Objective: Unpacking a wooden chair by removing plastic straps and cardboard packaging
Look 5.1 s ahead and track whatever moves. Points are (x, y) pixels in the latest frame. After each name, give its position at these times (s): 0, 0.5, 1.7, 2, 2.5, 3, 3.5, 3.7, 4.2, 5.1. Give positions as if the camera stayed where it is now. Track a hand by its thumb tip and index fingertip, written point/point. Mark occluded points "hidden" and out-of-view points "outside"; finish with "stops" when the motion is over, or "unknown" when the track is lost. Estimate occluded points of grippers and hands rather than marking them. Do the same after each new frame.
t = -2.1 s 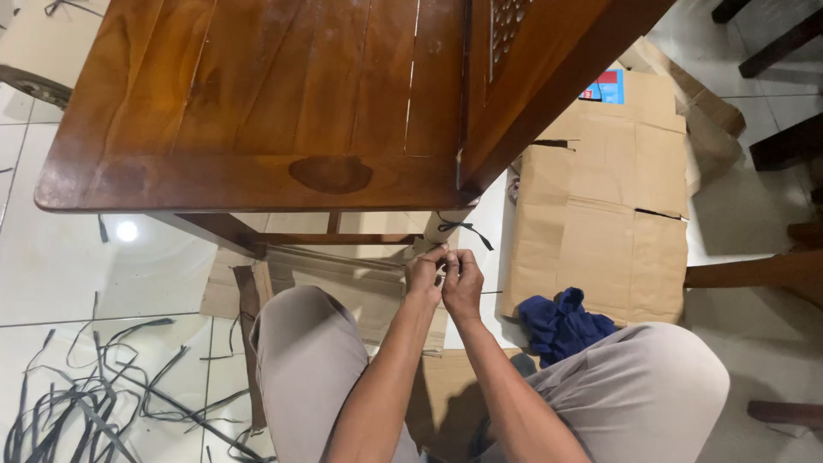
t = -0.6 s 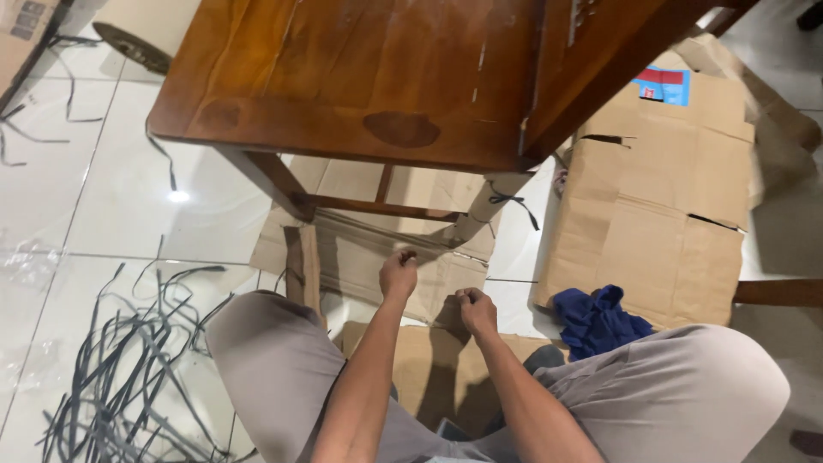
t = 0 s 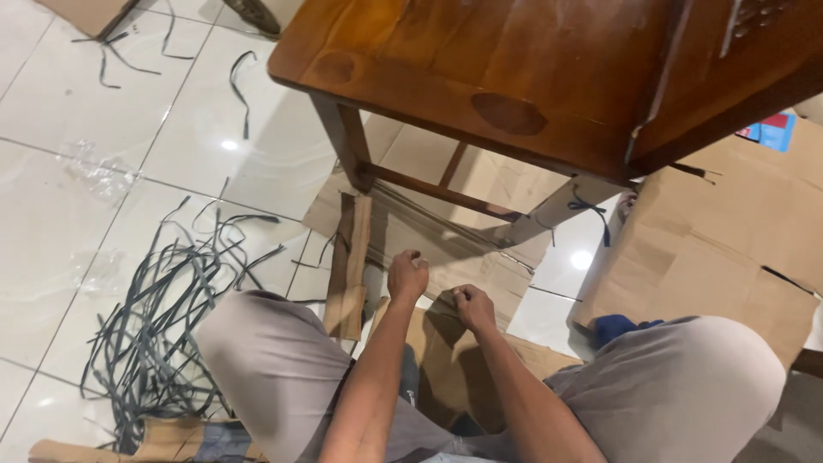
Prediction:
folded cardboard strip: (348, 264) (347, 264) (334, 263) (343, 264) (302, 260) (285, 270) stops
thin plastic strap: hidden hidden hidden hidden hidden (345, 317) (350, 298) (376, 277) (434, 307) (500, 296)
left hand: (422, 261)/(416, 254) (379, 283)/(369, 282) (326, 309)/(322, 309) (319, 316)/(315, 320) (303, 312)/(298, 313) (352, 317)/(340, 323) (355, 305)/(357, 311) (385, 292)/(382, 292) (425, 323)/(420, 317) (503, 268)/(499, 260)
right hand: (455, 293)/(454, 294) (423, 301)/(424, 300) (411, 306)/(411, 306) (409, 306)/(410, 305) (407, 309)/(406, 306) (410, 307)/(413, 305) (407, 307)/(408, 306) (403, 286)/(400, 292) (432, 262)/(427, 264) (501, 300)/(502, 302)

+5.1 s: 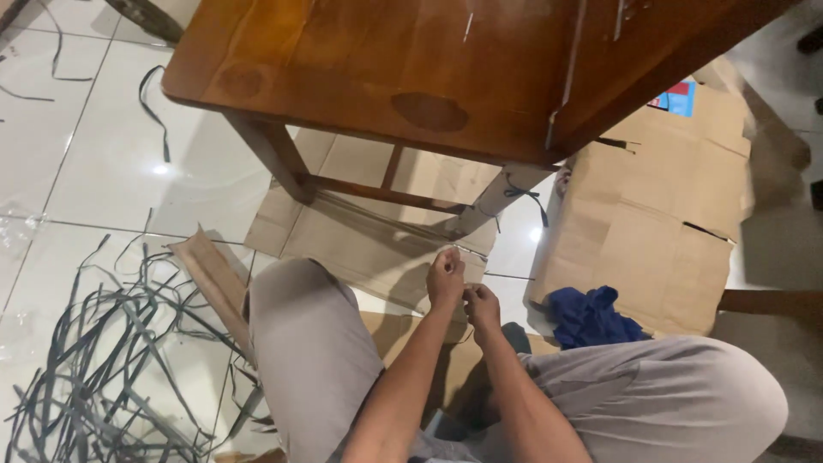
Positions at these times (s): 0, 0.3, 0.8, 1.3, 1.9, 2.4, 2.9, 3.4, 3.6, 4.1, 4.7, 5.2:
thin plastic strap: (463, 288) (479, 286) (497, 238) (474, 237) (474, 238) (467, 241) (481, 244) (476, 244) (479, 244) (476, 243) stops
left hand: (462, 261)/(457, 252) (489, 248)/(468, 236) (468, 248)/(464, 236) (463, 242)/(463, 229) (468, 234)/(463, 236) (459, 239)/(452, 235) (464, 246)/(466, 251) (477, 247)/(478, 248) (475, 250)/(474, 248) (473, 257)/(475, 252) (471, 244)/(469, 242) (467, 241)/(466, 242)
right hand: (464, 291)/(465, 294) (480, 287)/(477, 287) (508, 234)/(506, 236) (487, 231)/(490, 241) (482, 241)/(484, 242) (481, 238)/(481, 235) (493, 242)/(489, 244) (472, 261)/(472, 262) (488, 253)/(487, 249) (480, 241)/(478, 246) (478, 249)/(477, 244) (480, 241)/(479, 243)

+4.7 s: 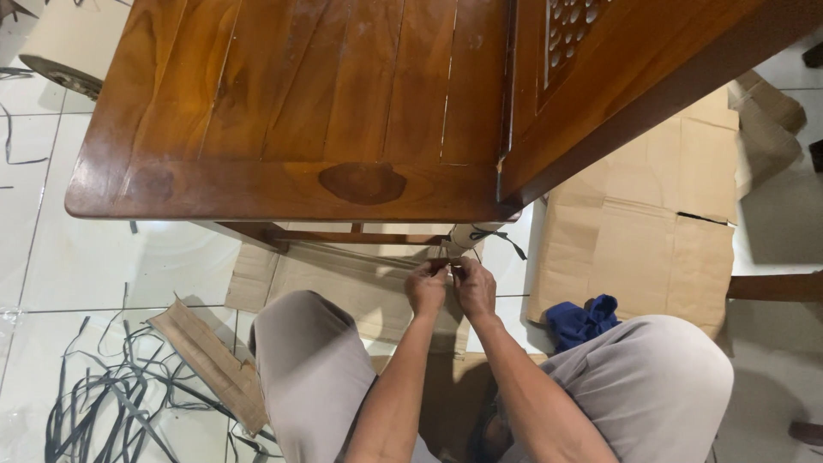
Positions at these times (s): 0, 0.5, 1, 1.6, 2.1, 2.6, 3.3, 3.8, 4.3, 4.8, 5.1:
right hand: (454, 271)/(453, 266) (455, 264)/(455, 265) (455, 268)/(455, 264) (450, 284)/(451, 265) (451, 277)/(448, 270) (458, 278)/(459, 277) (472, 260)/(473, 267) (473, 258)/(475, 265) (473, 266)/(475, 272) (453, 273)/(452, 280) (453, 279)/(451, 284)

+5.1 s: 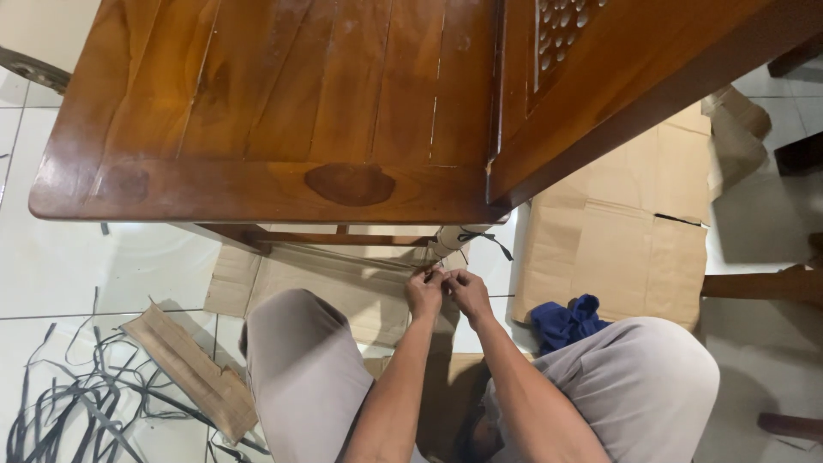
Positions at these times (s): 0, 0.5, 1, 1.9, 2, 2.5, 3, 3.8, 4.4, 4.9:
left hand: (445, 270)/(444, 270) (436, 265)/(436, 266) (428, 256)/(425, 259) (442, 261)/(439, 262) (445, 268)/(441, 266) (440, 276)/(444, 270) (440, 271)/(441, 268) (441, 263)/(440, 266) stops
right hand: (444, 278)/(442, 284) (457, 253)/(466, 248) (466, 253)/(464, 256) (440, 275)/(443, 279) (449, 264)/(449, 272) (449, 264)/(450, 270) (451, 269)/(447, 263) (447, 264)/(449, 263) (449, 270)/(448, 267) (449, 268)/(446, 268)

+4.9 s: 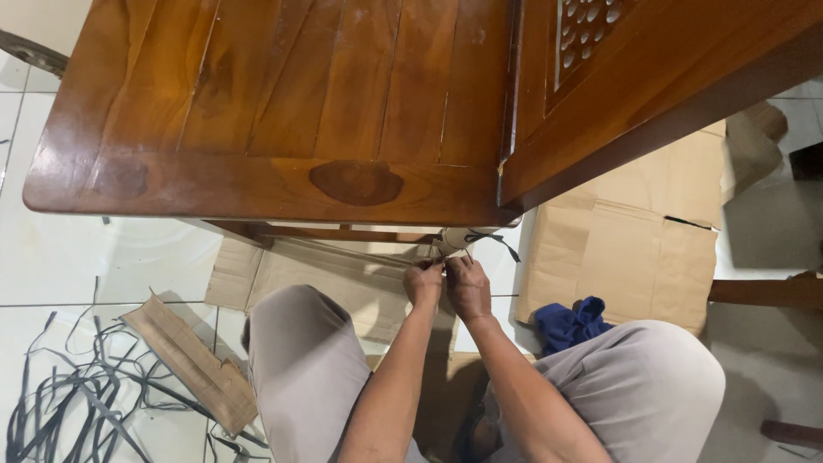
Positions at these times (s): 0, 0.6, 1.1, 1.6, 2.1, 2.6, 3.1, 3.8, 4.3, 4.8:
right hand: (449, 267)/(445, 268) (450, 266)/(452, 265) (451, 265)/(449, 261) (448, 264)/(447, 260) (450, 260)/(453, 255) (454, 261)/(459, 258) (451, 270)/(452, 270) (454, 274)/(452, 277) (450, 279)/(450, 282) (451, 294)/(451, 296)

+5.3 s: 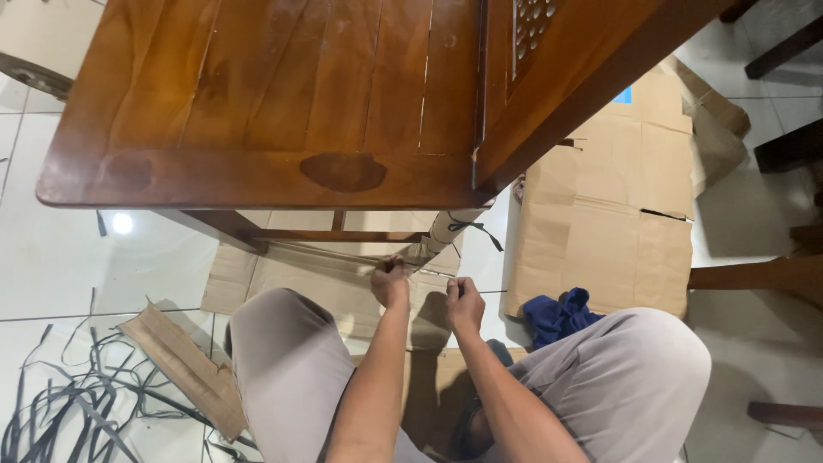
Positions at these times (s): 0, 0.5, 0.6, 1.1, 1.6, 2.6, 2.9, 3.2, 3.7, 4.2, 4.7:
wooden chair: (385, 84) (385, 84) (385, 84) (385, 84) (378, 85) (396, 51) (405, 81) (405, 79) (415, 80) stops
thin plastic strap: (430, 271) (424, 272) (422, 272) (460, 251) stops
left hand: (400, 260)/(395, 262) (397, 249)/(396, 246) (397, 247)/(395, 242) (365, 229)/(363, 216) (346, 236)/(327, 234) (375, 248)/(357, 228) (385, 264)/(366, 250) (386, 267)/(370, 255) (403, 285)/(377, 256) (401, 292)/(397, 281) (366, 317)/(366, 328)
right hand: (451, 284)/(450, 288) (454, 287)/(452, 290) (455, 286)/(453, 290) (470, 250)/(496, 220) (457, 239)/(483, 202) (494, 170)/(504, 163) (506, 176)/(508, 177) (504, 195)/(511, 173) (451, 272)/(461, 246) (416, 319)/(413, 307) (385, 337)/(382, 326)

